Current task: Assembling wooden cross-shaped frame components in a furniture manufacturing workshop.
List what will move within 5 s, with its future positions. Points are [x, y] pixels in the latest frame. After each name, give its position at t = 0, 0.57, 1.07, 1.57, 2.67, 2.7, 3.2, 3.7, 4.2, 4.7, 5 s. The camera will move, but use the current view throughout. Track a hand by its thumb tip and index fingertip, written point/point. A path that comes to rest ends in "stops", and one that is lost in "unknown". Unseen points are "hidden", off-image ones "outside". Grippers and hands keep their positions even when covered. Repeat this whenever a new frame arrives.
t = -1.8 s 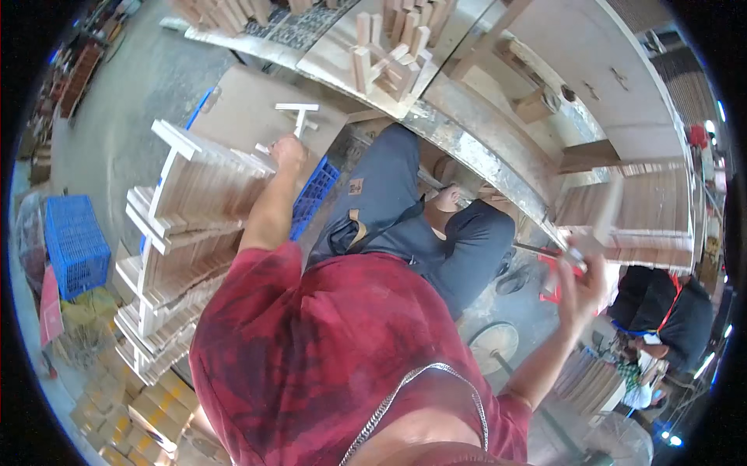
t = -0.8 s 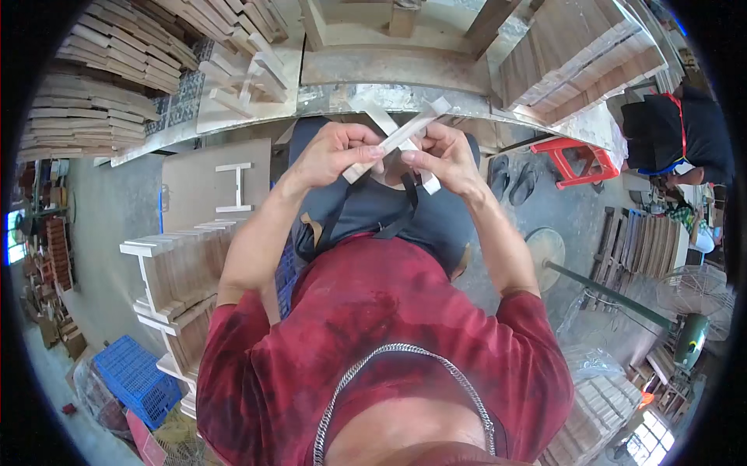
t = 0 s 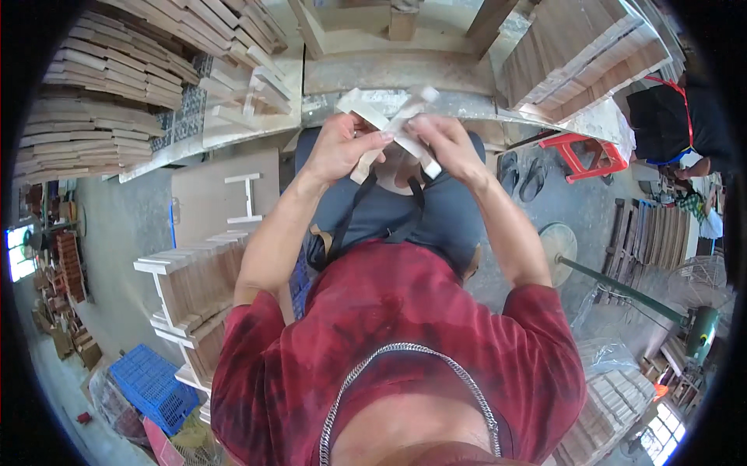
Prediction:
H-shaped wooden frame piece: [393, 128] [401, 37] [397, 10] [386, 11] [346, 77] [345, 83] [324, 95] [218, 76] [247, 90] [246, 88] [265, 73]
H-shaped wooden frame piece: [391, 130] [403, 36] [421, 11] [408, 13] [363, 70] [365, 77] [330, 104] [219, 70] [246, 86] [247, 82] [267, 68]
nested bunch of wooden cross frames: [247, 91] [247, 91] [247, 91] [247, 91] [247, 91] [247, 91] [247, 91] [247, 91] [247, 91] [247, 96] [263, 77]
left hand: [387, 133]/[387, 127] [385, 57]/[366, 61] [388, 23]/[375, 26] [382, 20]/[372, 20] [337, 98]/[331, 108] [331, 96]/[331, 105] [292, 94]/[307, 110] [252, 119]/[227, 116] [274, 132]/[237, 113] [269, 117]/[239, 115] [274, 105]/[251, 102]
right hand: [412, 131]/[405, 131] [423, 62]/[435, 64] [423, 24]/[438, 31] [417, 27]/[430, 31] [468, 62]/[475, 72] [471, 68]/[481, 78] [416, 99]/[386, 60] [270, 55]/[271, 44] [291, 72]/[292, 62] [271, 61]/[290, 61] [298, 62]/[307, 57]

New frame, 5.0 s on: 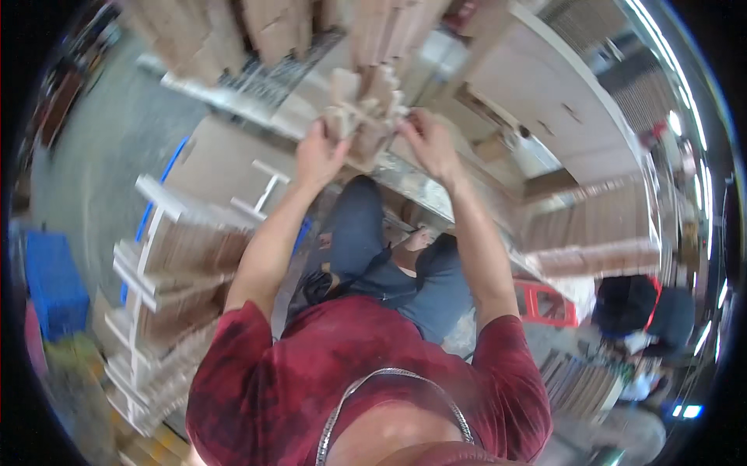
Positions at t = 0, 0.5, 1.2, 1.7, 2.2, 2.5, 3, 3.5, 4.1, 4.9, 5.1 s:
H-shaped wooden frame piece: [365, 114] [339, 116] stops
H-shaped wooden frame piece: [369, 111] [343, 115] stops
H-shaped wooden frame piece: [266, 192] [251, 201] [256, 202] [285, 199] [442, 257] [441, 250] [440, 249] [433, 242] [480, 167] [473, 127] [471, 125]
H-shaped wooden frame piece: hidden [651, 216] [658, 265] [444, 228] [441, 240] [444, 241] [439, 245] [436, 246] [484, 170] [488, 137] [488, 137]
nested bunch of wooden cross frames: [364, 116] [345, 120] stops
left hand: [343, 141]/[324, 124] [258, 182]/[240, 176] [261, 211]/[256, 208] [292, 236]/[289, 223] [434, 267]/[431, 261] [432, 253]/[428, 252] [434, 256]/[436, 241] [434, 247]/[432, 241] [455, 169]/[453, 166] [461, 128]/[457, 120] [462, 129]/[458, 122]
right hand: [398, 126]/[402, 124] [649, 227]/[660, 208] [650, 268]/[655, 260] [445, 246]/[445, 244] [439, 270]/[441, 254] [444, 264]/[443, 249] [441, 264]/[437, 252] [441, 243]/[434, 246] [484, 200]/[490, 206] [492, 149]/[495, 155] [493, 149]/[495, 156]

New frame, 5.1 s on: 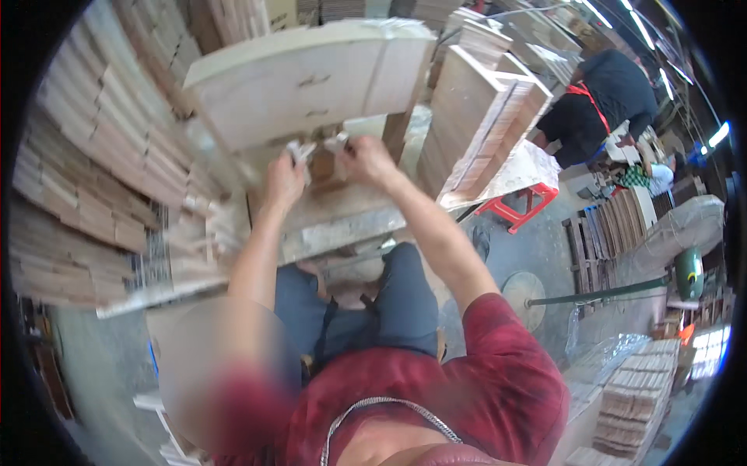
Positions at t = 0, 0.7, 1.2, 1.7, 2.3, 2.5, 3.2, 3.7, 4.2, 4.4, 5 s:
H-shaped wooden frame piece: [308, 149] [299, 222] [264, 251] [236, 251] [216, 248] [227, 250] [254, 241] [191, 248] [183, 236] [186, 230] [212, 236]
H-shaped wooden frame piece: [329, 144] [315, 226] [263, 250] [233, 252] [220, 242] [234, 247] [233, 228] [189, 248] [181, 231] [184, 228] [210, 235]
left hand: [304, 159]/[299, 155] [277, 225]/[286, 226] [263, 271]/[268, 253] [212, 294]/[204, 277] [216, 286]/[231, 269] [223, 281]/[242, 263] [241, 281]/[244, 271] [187, 277]/[177, 273] [221, 259]/[191, 259] [223, 260]/[199, 254] [238, 275]/[199, 258]
right hand: [340, 151]/[349, 153] [373, 203]/[342, 194] [316, 239]/[305, 224] [287, 234]/[282, 223] [325, 236]/[306, 224] [299, 283]/[284, 243] [300, 312]/[273, 260] [268, 235]/[262, 218] [216, 190]/[207, 185] [216, 190]/[210, 187] [251, 211]/[247, 201]

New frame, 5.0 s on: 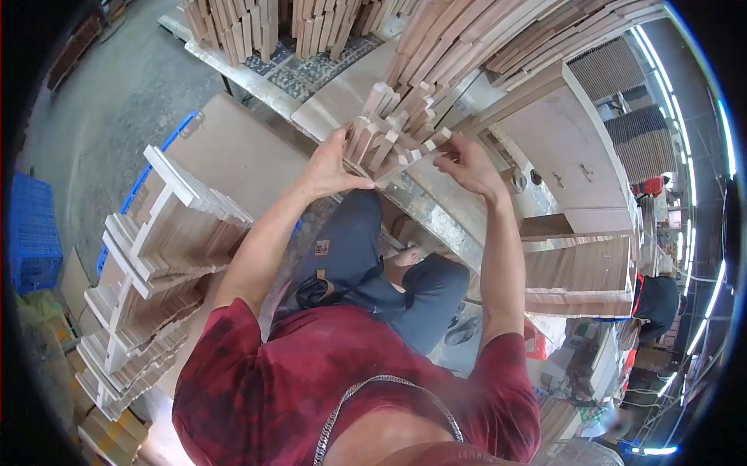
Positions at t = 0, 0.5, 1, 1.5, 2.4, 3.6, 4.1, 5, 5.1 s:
H-shaped wooden frame piece: [403, 135] [416, 122] [394, 126] stops
H-shaped wooden frame piece: [400, 132] [419, 120] [398, 126] stops
H-shaped wooden frame piece: hidden hidden hidden [141, 218] [471, 297] [458, 280] [472, 229] [503, 172] [504, 170]
H-shaped wooden frame piece: hidden hidden [632, 273] [635, 263] [465, 303] [456, 276] [472, 233] [516, 188] [516, 185]
nested bunch of wooden cross frames: [391, 137] [412, 124] [393, 128] stops
left hand: [370, 177]/[353, 126] [378, 160]/[359, 128] [339, 164]/[318, 129] [167, 211]/[155, 200] [434, 311]/[452, 292] [453, 280]/[462, 264] [467, 224]/[463, 223] [496, 176]/[492, 169] [497, 177]/[491, 168]
right hand: [440, 158]/[441, 147] [407, 165]/[432, 150] [628, 286]/[637, 274] [629, 286]/[633, 287] [459, 295]/[464, 279] [460, 279]/[450, 275] [469, 268]/[478, 258] [513, 198]/[515, 205] [513, 198]/[516, 205]

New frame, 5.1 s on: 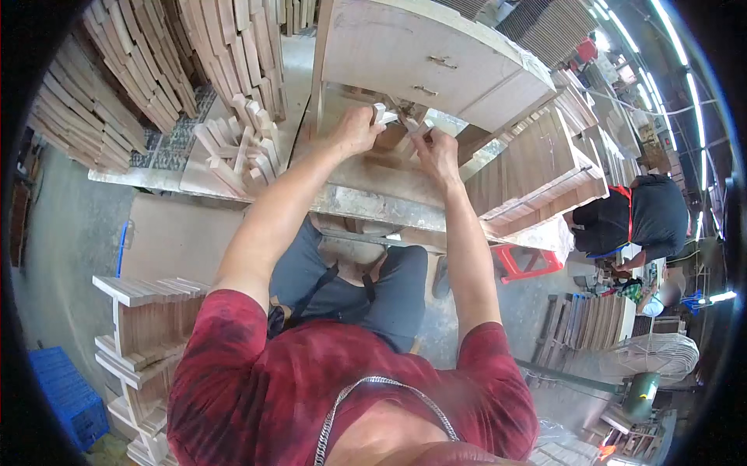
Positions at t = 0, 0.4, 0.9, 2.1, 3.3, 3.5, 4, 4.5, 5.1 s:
H-shaped wooden frame piece: [389, 115] [395, 125] [337, 139] [251, 144] [247, 144] [243, 147] hidden hidden hidden
H-shaped wooden frame piece: [411, 122] [410, 133] [330, 135] [251, 139] [249, 139] [245, 141] hidden hidden hidden
left hand: [384, 127]/[376, 121] [377, 136]/[369, 130] [242, 170]/[236, 167] [265, 196]/[227, 172] [267, 187]/[225, 164] [265, 188]/[227, 165] [251, 199]/[220, 183] unknown
right hand: [414, 136]/[424, 141] [410, 151]/[421, 156] [394, 170]/[385, 151] [288, 125]/[294, 117] [234, 167]/[235, 151] [248, 166]/[249, 144] [334, 213]/[337, 194] outside unknown

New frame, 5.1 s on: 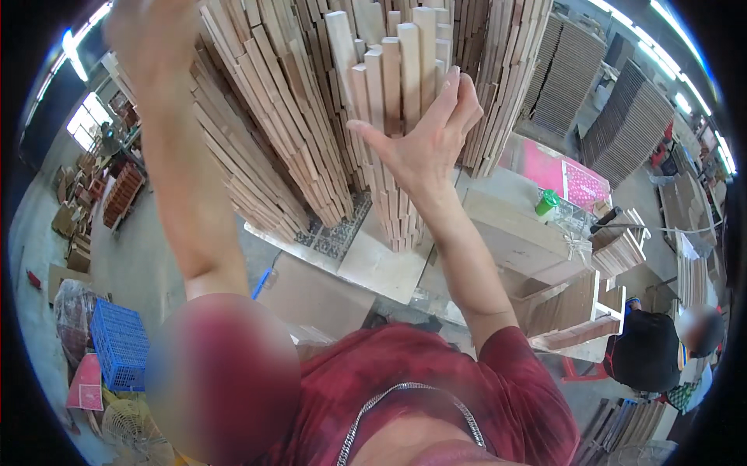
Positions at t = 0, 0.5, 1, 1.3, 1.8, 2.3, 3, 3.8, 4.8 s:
nested bunch of wooden cross frames: [261, 93] outside outside outside outside outside outside [414, 11] [434, 15]
right hand: [362, 124]/[458, 73] [441, 116]/[466, 72] [439, 117]/[475, 68] [360, 136]/[445, 71] [375, 117]/[452, 80] [391, 116]/[459, 81] [412, 114]/[474, 71] [407, 120]/[472, 75] [413, 121]/[473, 76]

